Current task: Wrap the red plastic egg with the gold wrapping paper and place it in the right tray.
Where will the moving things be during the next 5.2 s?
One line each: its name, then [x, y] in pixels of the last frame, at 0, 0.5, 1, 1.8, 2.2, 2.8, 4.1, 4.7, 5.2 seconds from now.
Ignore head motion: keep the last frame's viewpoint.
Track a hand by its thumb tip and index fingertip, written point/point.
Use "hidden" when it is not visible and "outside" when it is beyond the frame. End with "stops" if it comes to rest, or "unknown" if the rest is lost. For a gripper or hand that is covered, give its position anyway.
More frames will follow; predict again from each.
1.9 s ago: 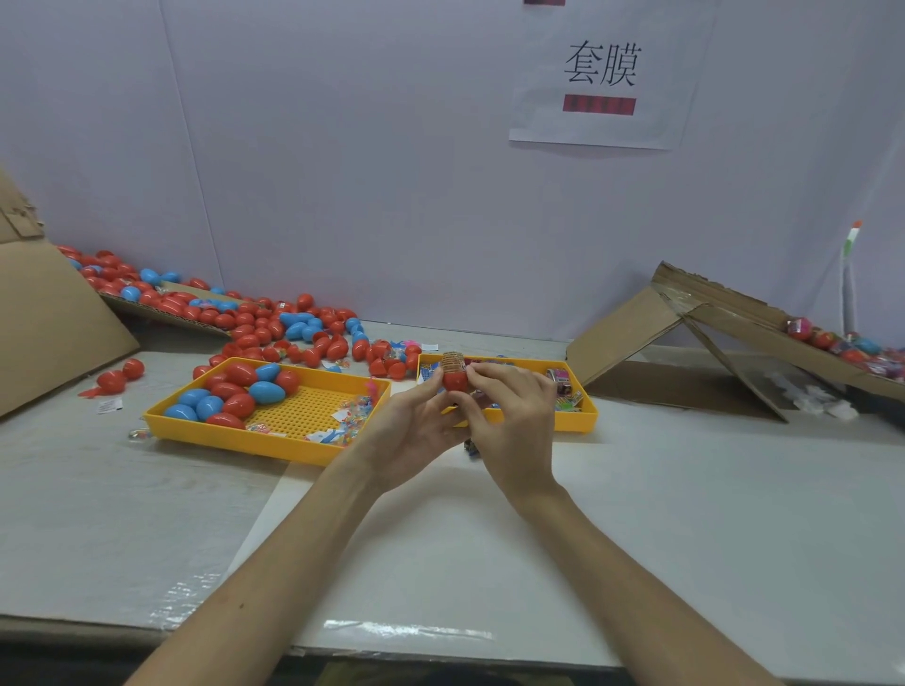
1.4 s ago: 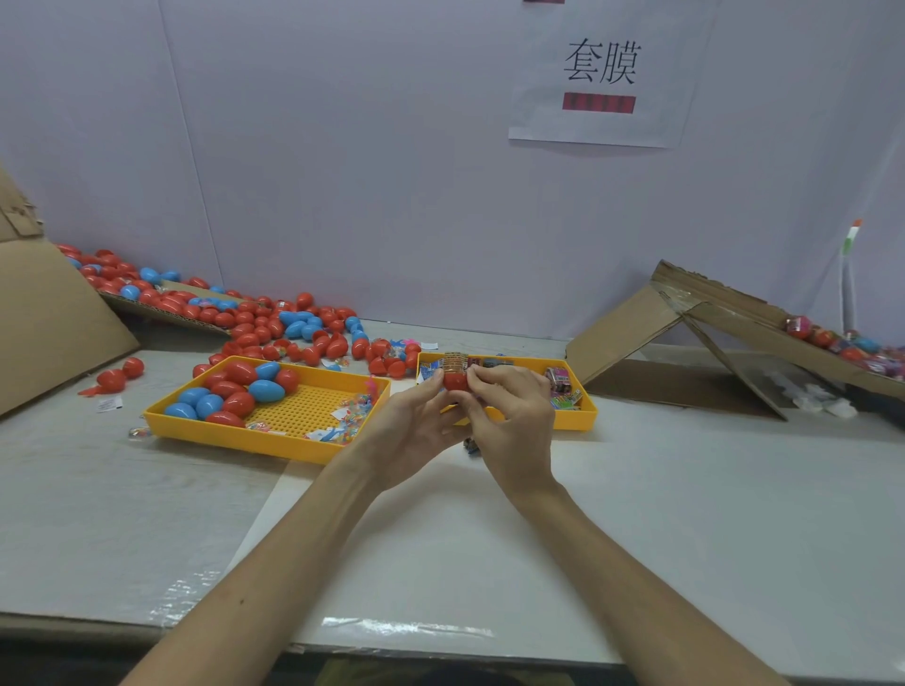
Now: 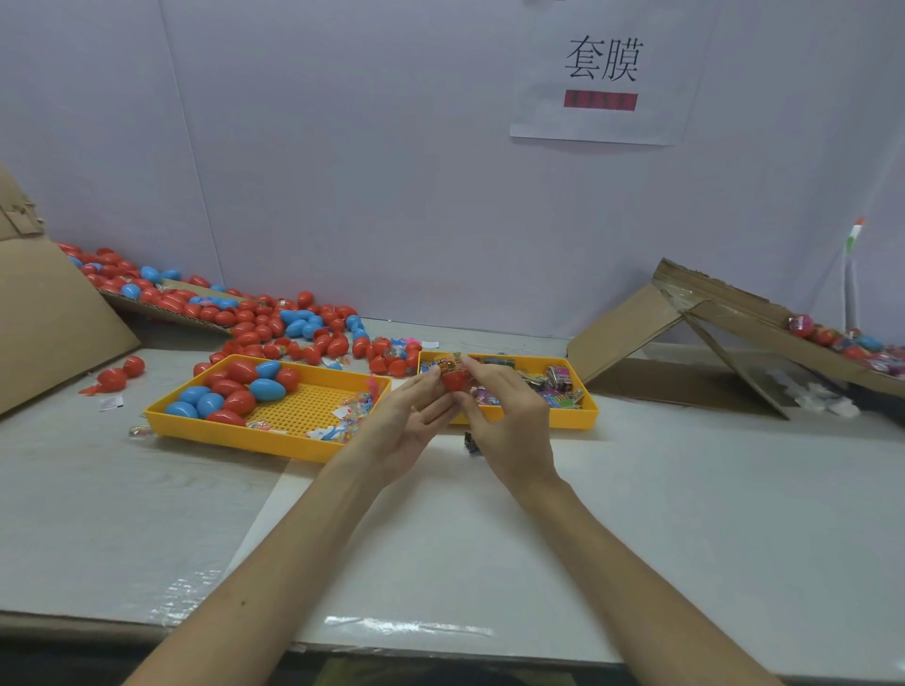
gold wrapper sleeve: [450, 365] [452, 368] [445, 369] [449, 367] [454, 369] [447, 371] [460, 375] [463, 378] [464, 381]
left hand: [442, 369]/[456, 367] [446, 370]/[465, 370] [442, 361]/[460, 368] [450, 371]/[462, 361] [451, 375]/[461, 365] [443, 368]/[462, 366] [455, 381]/[451, 375] stops
right hand: [463, 390]/[468, 356] [466, 389]/[469, 367] [458, 390]/[460, 365] [459, 386]/[463, 358] [464, 388]/[467, 367] [468, 377]/[467, 358] [478, 379]/[478, 374] [478, 379]/[474, 381] [479, 383]/[476, 384]

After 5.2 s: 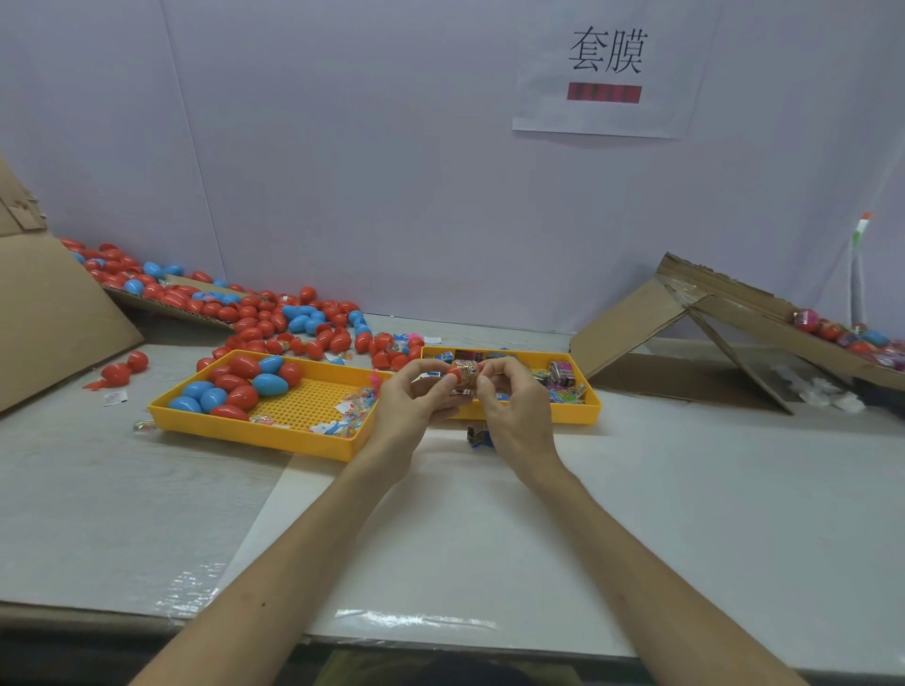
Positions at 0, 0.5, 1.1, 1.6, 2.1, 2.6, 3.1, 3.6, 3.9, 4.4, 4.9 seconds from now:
red plastic egg: [462, 375] [458, 367] [462, 377] [462, 378] [463, 377] [458, 384] [456, 379] [464, 378] [461, 381] [617, 254] hidden
gold wrapper sleeve: [467, 376] [458, 367] [462, 376] [460, 376] [464, 376] [457, 384] [449, 378] [460, 375] [461, 381] [617, 257] hidden
left hand: [455, 375]/[453, 368] [445, 365]/[450, 369] [449, 371]/[453, 378] [446, 372]/[453, 374] [448, 373]/[454, 376] [444, 376]/[449, 376] [438, 369]/[454, 379] [455, 373]/[462, 371] [452, 371]/[462, 378] [421, 361]/[435, 367] [402, 360]/[417, 363]
right hand: [482, 378]/[478, 379] [462, 376]/[473, 363] [464, 384]/[468, 374] [464, 385]/[469, 373] [465, 382]/[472, 357] [456, 394]/[468, 383] [459, 389]/[462, 366] [463, 386]/[465, 367] [474, 374]/[473, 372] [604, 284]/[593, 278] [552, 369]/[534, 365]

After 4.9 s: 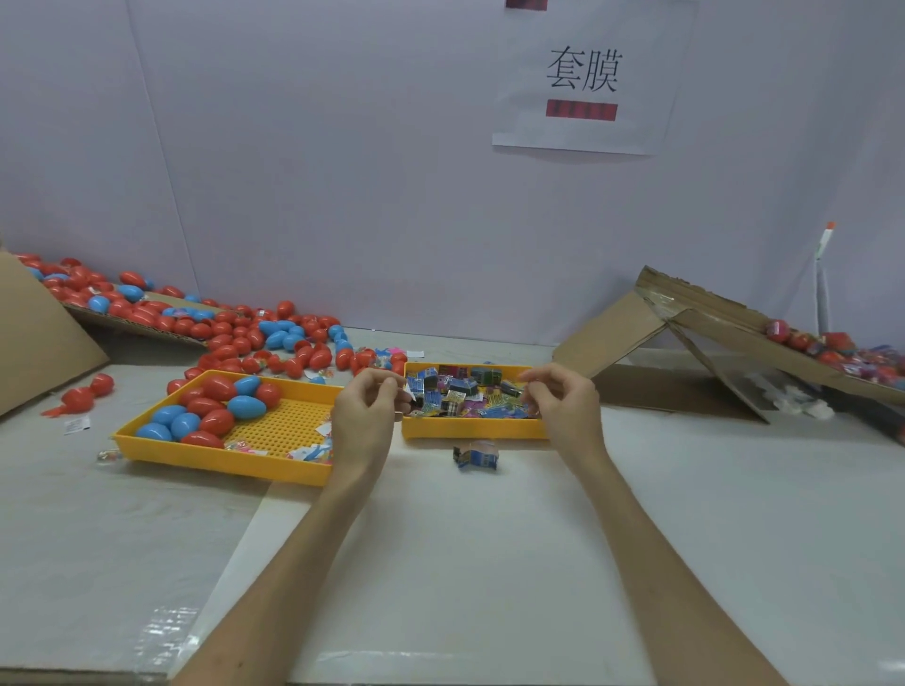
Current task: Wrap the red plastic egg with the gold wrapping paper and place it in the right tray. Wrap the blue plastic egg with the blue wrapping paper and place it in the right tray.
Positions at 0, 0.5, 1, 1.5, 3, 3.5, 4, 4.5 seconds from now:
blue plastic egg: [246, 407] hidden hidden hidden [416, 439] [427, 460] stops
blue wrapper sleeve: [481, 458] [481, 458] [464, 453] [453, 466] [468, 450] [467, 451] [466, 452] [482, 426]
dark bundle of wrapper sleeves: [475, 457] [475, 457] [459, 454] [447, 471] [464, 453] stops
left hand: [384, 380]/[400, 382] [265, 381]/[264, 356] [272, 414]/[260, 381] [270, 416]/[252, 381] [453, 429]/[443, 426] [467, 454]/[459, 443] [458, 453]/[457, 438] [469, 460]/[459, 444]
right hand: [537, 386]/[519, 383] [477, 431]/[478, 428] [474, 451]/[472, 436] [459, 457]/[465, 440] [469, 431]/[470, 431] [465, 434]/[468, 436] [470, 435]/[472, 439] [485, 410]/[489, 413]

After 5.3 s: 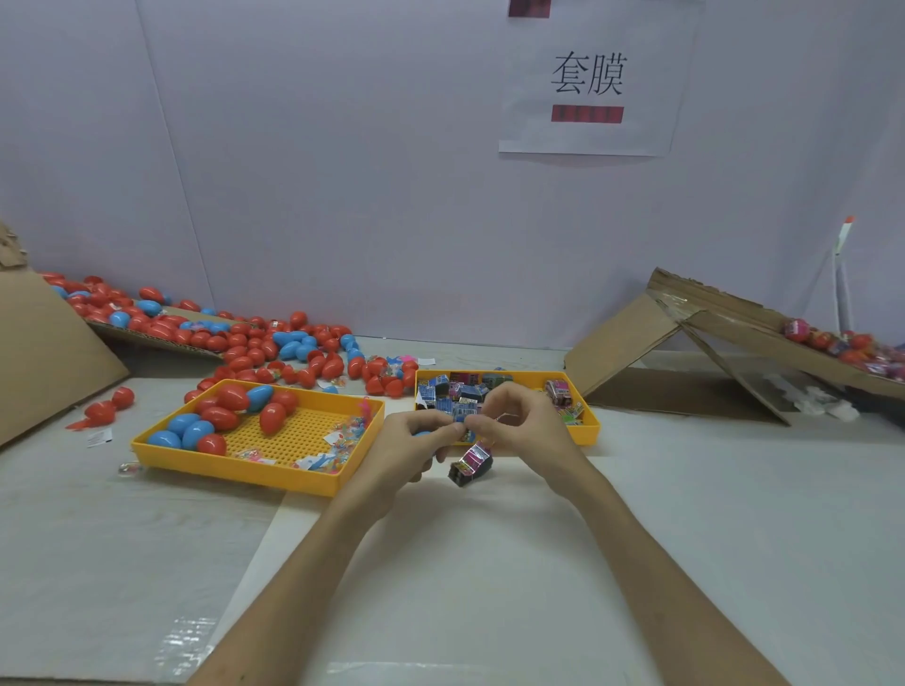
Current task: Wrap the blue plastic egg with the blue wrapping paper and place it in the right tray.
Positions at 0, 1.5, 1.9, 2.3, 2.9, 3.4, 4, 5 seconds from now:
blue plastic egg: [423, 433] [415, 434] [418, 438] [421, 438] [434, 447] [429, 409] [445, 402] [444, 410]
blue wrapper sleeve: [464, 426] [457, 425] [459, 425] [462, 430] [458, 416] [467, 403] [469, 402] [463, 408]
left hand: [465, 419]/[466, 434] [450, 423]/[451, 439] [455, 423]/[454, 444] [453, 427]/[456, 445] [446, 418]/[456, 435] [422, 388]/[438, 389] [443, 408]/[437, 381] [453, 407]/[449, 387]
right hand: [464, 418]/[482, 415] [464, 421]/[465, 421] [465, 418]/[466, 419] [468, 421]/[460, 420] [481, 423]/[462, 405] [492, 417]/[472, 394] [492, 410]/[474, 391] [483, 412]/[469, 400]

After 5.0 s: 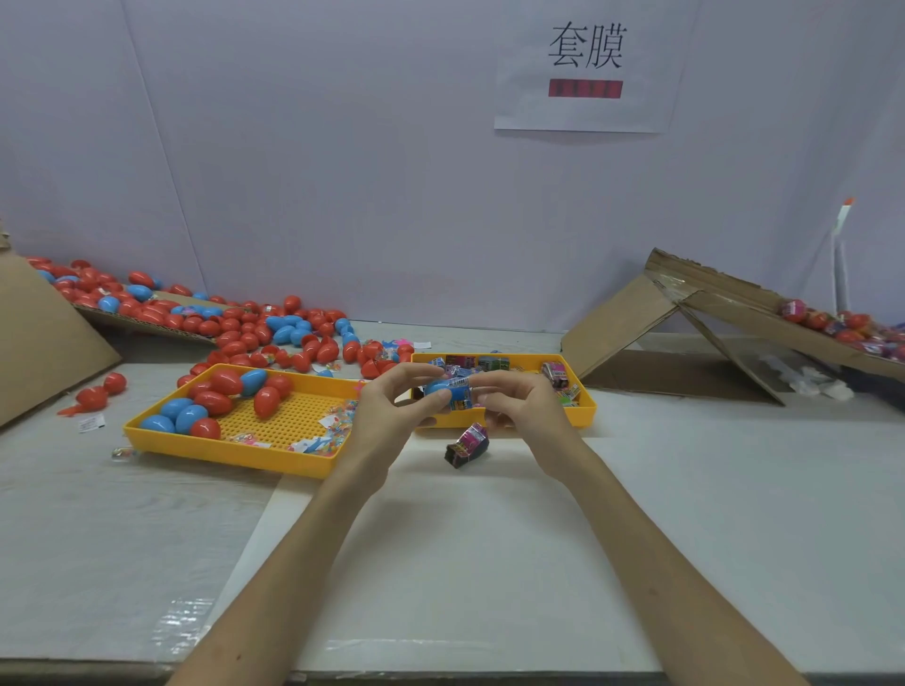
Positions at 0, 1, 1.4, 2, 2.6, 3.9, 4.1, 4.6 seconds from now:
left hand: [449, 389]/[444, 369] [449, 388]/[442, 371] [449, 388]/[440, 368] [455, 397]/[449, 375] [449, 391]/[453, 377] [451, 392]/[456, 382] stops

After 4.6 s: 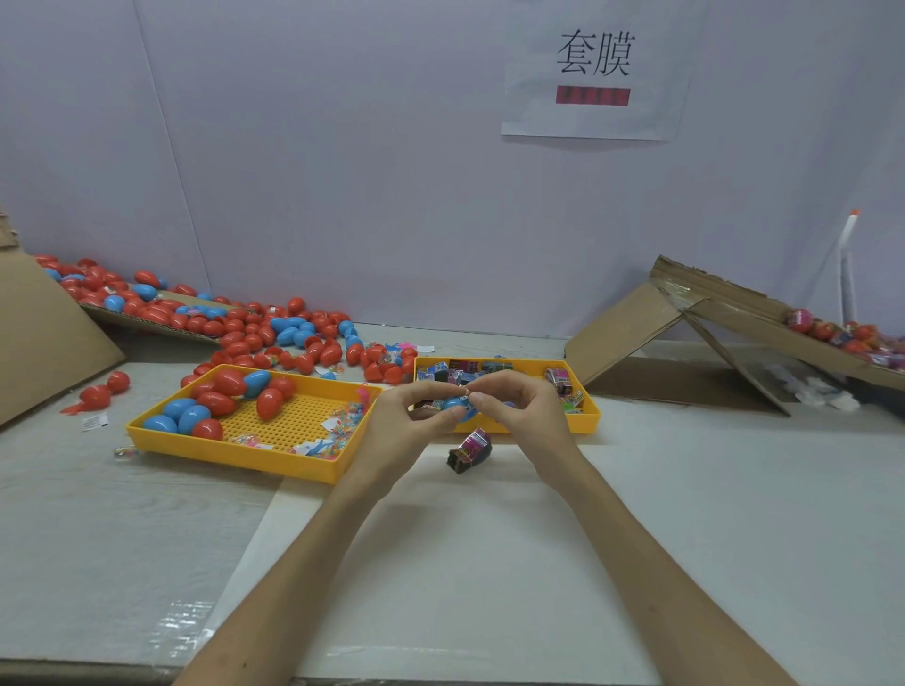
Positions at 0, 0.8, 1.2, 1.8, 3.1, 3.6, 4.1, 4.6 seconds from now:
blue plastic egg: [457, 409] [447, 391] stops
blue wrapper sleeve: [465, 406] [447, 378] stops
left hand: [464, 405]/[464, 387] [443, 387]/[442, 379] [442, 388]/[442, 382] [439, 382]/[455, 380] stops
right hand: [470, 393]/[467, 386] [448, 409]/[457, 392] [452, 408]/[460, 376] [458, 403]/[463, 381] stops

